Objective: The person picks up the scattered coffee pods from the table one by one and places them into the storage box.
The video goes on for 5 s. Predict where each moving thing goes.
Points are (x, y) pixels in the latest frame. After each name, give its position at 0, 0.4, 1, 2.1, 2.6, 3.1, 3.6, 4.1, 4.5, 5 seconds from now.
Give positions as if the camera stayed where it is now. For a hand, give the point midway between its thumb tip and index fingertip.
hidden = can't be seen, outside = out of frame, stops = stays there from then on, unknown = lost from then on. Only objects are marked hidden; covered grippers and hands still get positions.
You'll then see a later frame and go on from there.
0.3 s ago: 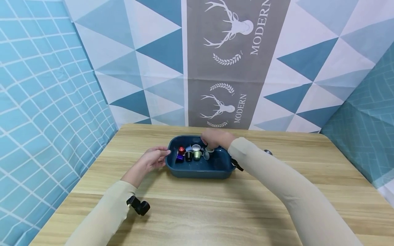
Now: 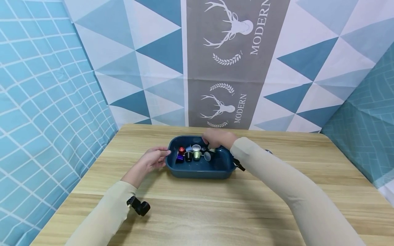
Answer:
dark gray-blue coffee pod: (268, 152) (268, 152) (268, 152) (266, 153) (267, 154) (266, 153) (264, 152) (259, 152) (255, 151) (246, 149)
right hand: (206, 147) (210, 143) (231, 143) (261, 154) (263, 157) (261, 156) (259, 154) (254, 154) (250, 154) (240, 152)

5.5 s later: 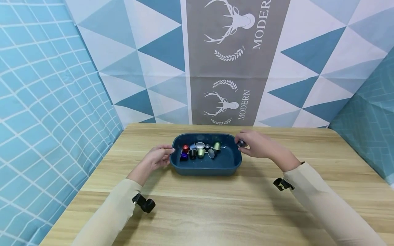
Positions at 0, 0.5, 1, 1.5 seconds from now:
dark gray-blue coffee pod: (241, 144) (230, 143) (215, 141) (202, 144)
right hand: (235, 147) (223, 147) (209, 145) (199, 150)

